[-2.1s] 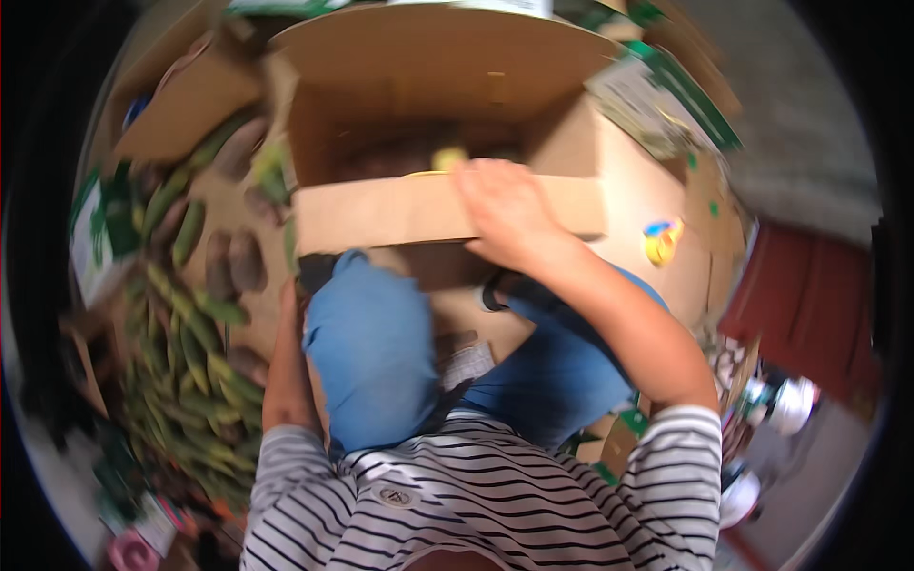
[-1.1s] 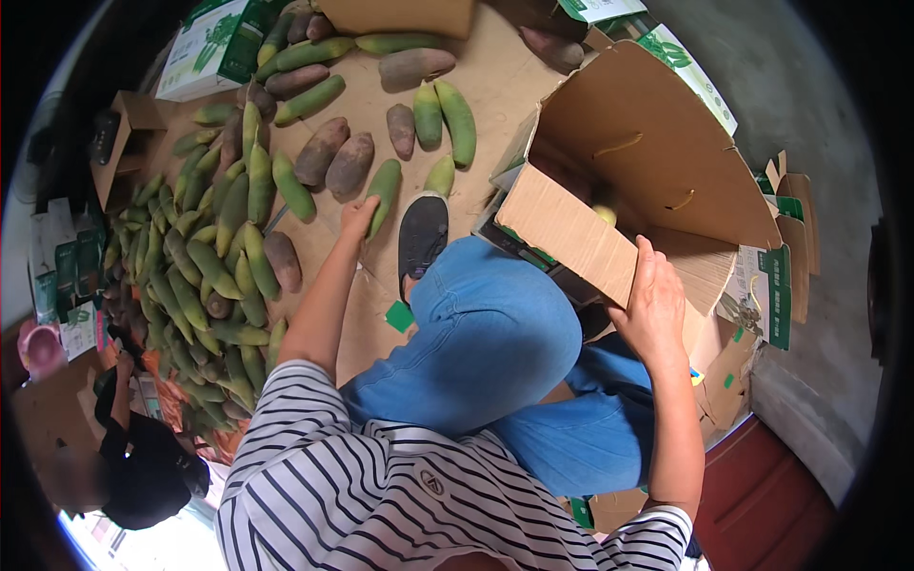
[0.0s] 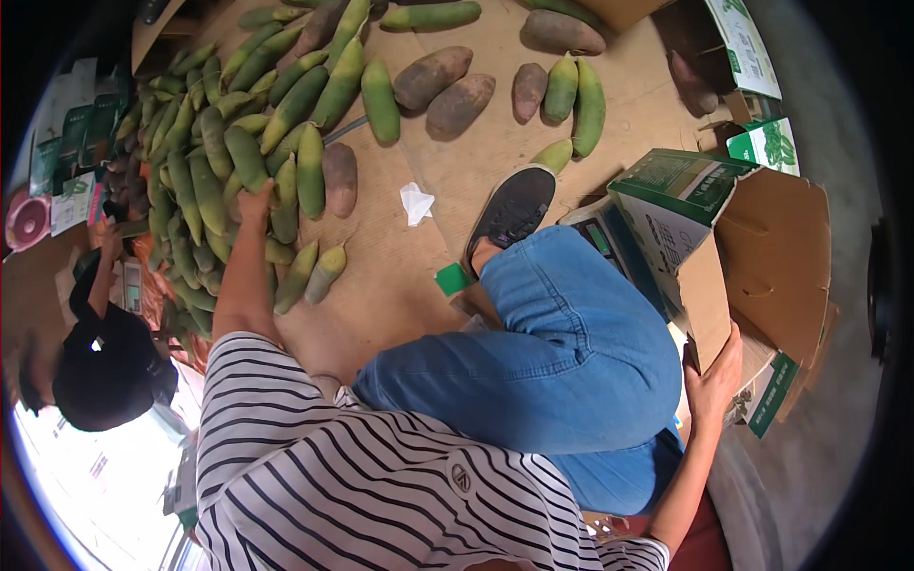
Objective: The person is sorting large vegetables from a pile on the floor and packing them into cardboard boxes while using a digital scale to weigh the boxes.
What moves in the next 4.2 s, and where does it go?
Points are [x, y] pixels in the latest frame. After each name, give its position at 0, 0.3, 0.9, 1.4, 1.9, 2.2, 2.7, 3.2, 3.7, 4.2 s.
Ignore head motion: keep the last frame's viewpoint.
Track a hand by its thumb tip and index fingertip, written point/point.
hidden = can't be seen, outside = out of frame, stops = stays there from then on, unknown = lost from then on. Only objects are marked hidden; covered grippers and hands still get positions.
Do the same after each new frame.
green and white cardboard box: [714, 257] [710, 246] [728, 256] [750, 299] [724, 252] [733, 272] [748, 305] [726, 269] [732, 282] [731, 297]
green radish: [246, 157] [249, 162] [450, 176] [760, 263] [730, 283] [730, 283] [730, 283] [730, 283] [730, 283] hidden
green radish: [310, 168] [310, 168] [310, 168] [310, 168] [358, 181] [403, 194] [810, 252] [701, 218] stops
purple radish: [340, 178] [340, 178] [340, 178] [340, 178] [340, 178] [340, 178] [340, 178] [433, 264] [407, 216] [777, 290]
left hand: [272, 180]/[248, 187] [282, 183]/[260, 193] [450, 206]/[435, 206] [706, 279]/[726, 200] [367, 208]/[346, 191] [418, 209]/[399, 195] [795, 306]/[837, 247] [429, 295]/[427, 259] [436, 254]/[420, 218] [779, 332]/[813, 273]
right hand: [697, 348]/[734, 320] [698, 339]/[737, 313] [699, 353]/[739, 321] [690, 348]/[735, 316] [695, 348]/[735, 317] [686, 352]/[735, 316] [676, 346]/[725, 312] [690, 345]/[731, 314] [679, 349]/[729, 315] [677, 337]/[728, 309]

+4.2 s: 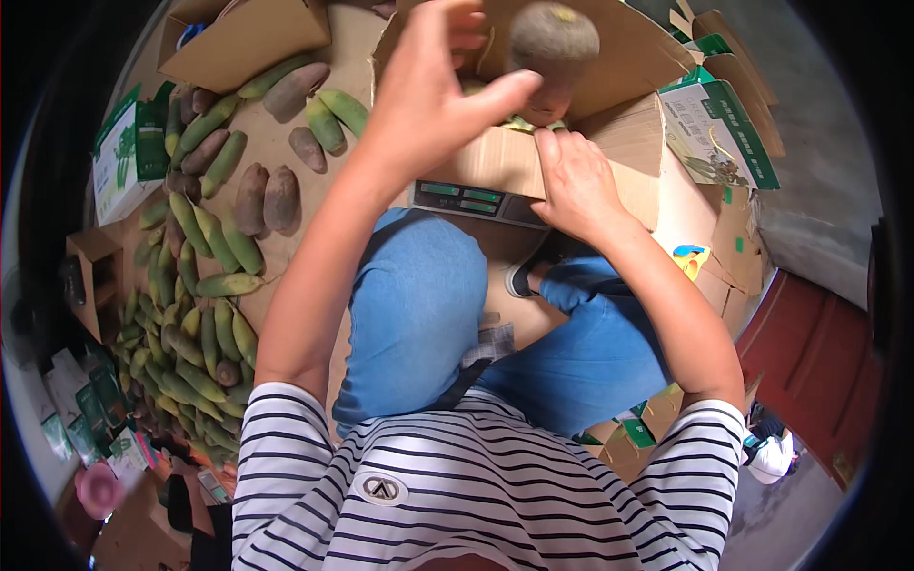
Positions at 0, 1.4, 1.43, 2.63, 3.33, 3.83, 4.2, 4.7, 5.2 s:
green and white cardboard box: [536, 114] [510, 94] [519, 89] [538, 115] [563, 143] [558, 102] [547, 87] [592, 100] [580, 83]
purple radish: [550, 57] [542, 98] stops
purple radish: [281, 198] [305, 219] [308, 221] [596, 137] stops
green and white cardboard box: hidden hidden hidden hidden hidden hidden [786, 422] [786, 422] [717, 231]
left hand: [528, 84]/[480, 9] [318, 222]/[311, 229] [318, 226]/[313, 232] [527, 204]/[531, 130] [559, 157]/[542, 109] [542, 132]/[533, 119] [546, 130]/[538, 121] [551, 138]/[543, 128] [542, 138]/[538, 132]
right hand: [537, 196]/[540, 126] [544, 207]/[544, 132] [544, 206]/[544, 133] [522, 189]/[534, 113] [610, 148]/[594, 114] [650, 97]/[660, 74] [578, 21]/[603, 1] [791, 309]/[804, 310] [715, 274]/[714, 276]

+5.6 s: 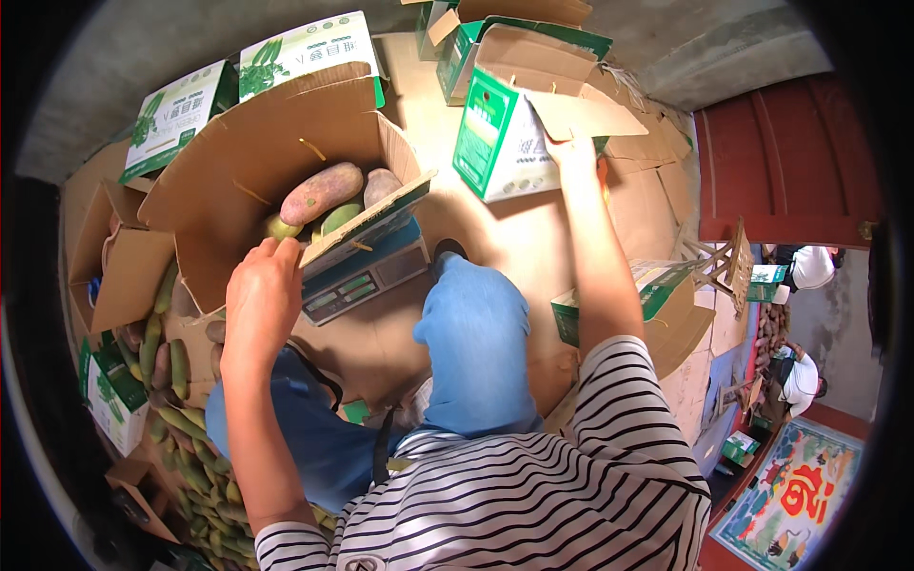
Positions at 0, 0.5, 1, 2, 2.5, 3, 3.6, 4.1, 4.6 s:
green and white cardboard box: [293, 186] [303, 193] [291, 190] [304, 194] [308, 205] [312, 197] [308, 193] [308, 193] [302, 189]
green and white cardboard box: [536, 121] [507, 132] stops
green and white cardboard box: [650, 307] [650, 307] [650, 307] [650, 307] [635, 310] [636, 318] [648, 329] stops
green and white cardboard box: hidden hidden hidden hidden hidden hidden [829, 361] [722, 269] [621, 227]
left hand: [293, 265]/[291, 262] [284, 278]/[291, 247] [270, 282]/[272, 242] [250, 275]/[247, 253] [266, 268]/[269, 248] [276, 278]/[273, 257] [287, 273]/[277, 233] [297, 280]/[283, 243] [291, 285]/[277, 258]
right hand: [577, 117]/[567, 108] [454, 156]/[446, 161] [567, 194]/[569, 187] [504, 220]/[506, 217] [695, 293]/[688, 300] [651, 321]/[649, 317] [617, 291]/[622, 286] [790, 308]/[802, 308] [630, 213]/[633, 227]

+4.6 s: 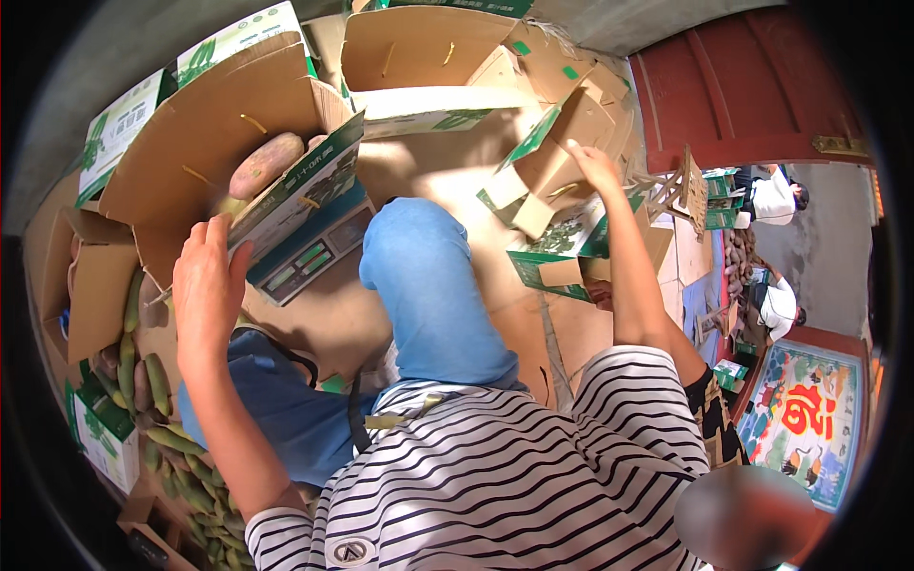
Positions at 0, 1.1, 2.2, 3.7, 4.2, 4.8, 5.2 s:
green and white cardboard box: [243, 164] [243, 162] [236, 171] [236, 177] [239, 176] [246, 170] [390, 159]
green and white cardboard box: [557, 157] [481, 114] outside hidden [231, 46] stops
left hand: [241, 248]/[225, 224] [237, 239]/[234, 223] [256, 234]/[253, 233] [249, 227]/[247, 230] [252, 224]/[250, 226] [254, 213]/[254, 214] [429, 256]/[426, 250]
right hand: [564, 143]/[571, 159] [464, 82]/[461, 82] outside [242, 79]/[240, 54] [239, 93]/[242, 80] [242, 90]/[239, 74] [494, 138]/[499, 127]

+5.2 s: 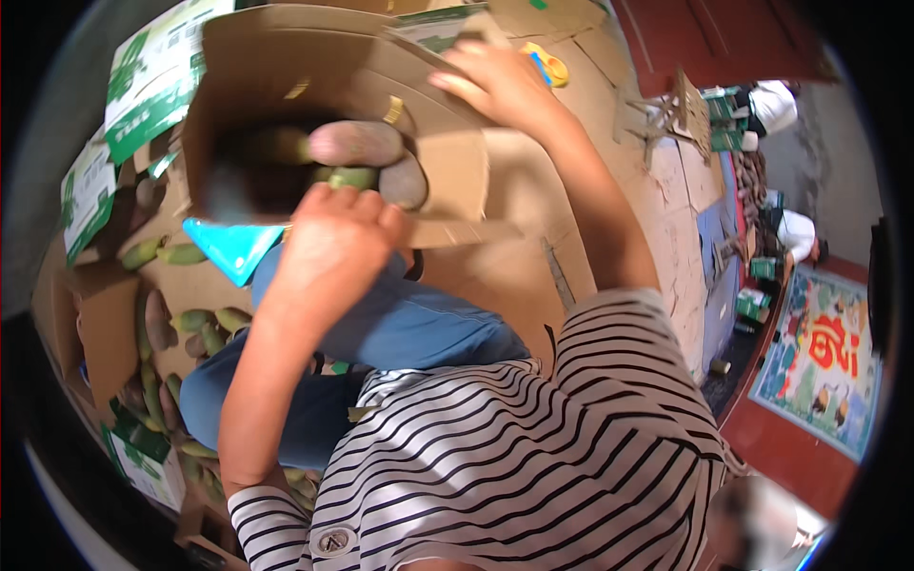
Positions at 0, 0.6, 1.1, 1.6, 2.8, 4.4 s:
green and white cardboard box: [336, 136] [606, 281] [580, 272] stops
green and white cardboard box: hidden [799, 273] [799, 273] [562, 191] [117, 249] [174, 220]
left hand: [381, 234]/[375, 228] [494, 234]/[512, 215] [285, 200]/[279, 181] [278, 222]/[269, 205] [276, 230]/[263, 199] [318, 246]/[316, 238]
right hand: [438, 88]/[444, 74] [637, 318]/[640, 324] [662, 253]/[663, 246] [599, 195]/[603, 199] [272, 165]/[236, 175] [254, 208]/[238, 198]

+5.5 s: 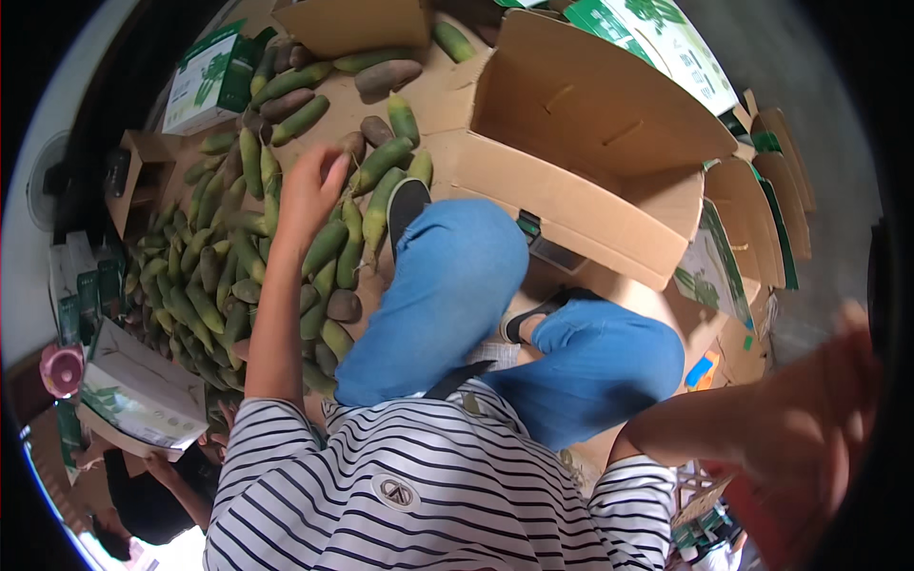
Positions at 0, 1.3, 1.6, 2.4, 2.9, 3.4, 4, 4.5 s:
green and white cardboard box: [578, 157] [575, 129] [575, 147] [584, 150] [592, 139] [562, 145] [589, 143] [591, 146]
green radish: hidden [586, 141] [555, 169] [555, 169] [555, 169] [555, 169] [555, 169] hidden
green radish: hidden hidden hidden [335, 210] [572, 163] [572, 163] [572, 163] hidden
purple radish: hidden hidden hidden hidden hidden hidden [291, 252] [548, 150]
left hand: [345, 171]/[340, 164] [543, 154]/[561, 109] [374, 221]/[367, 193] [361, 222]/[318, 187] [536, 182]/[531, 125] [290, 311]/[277, 287] [299, 271]/[266, 249] [427, 186]/[411, 158]

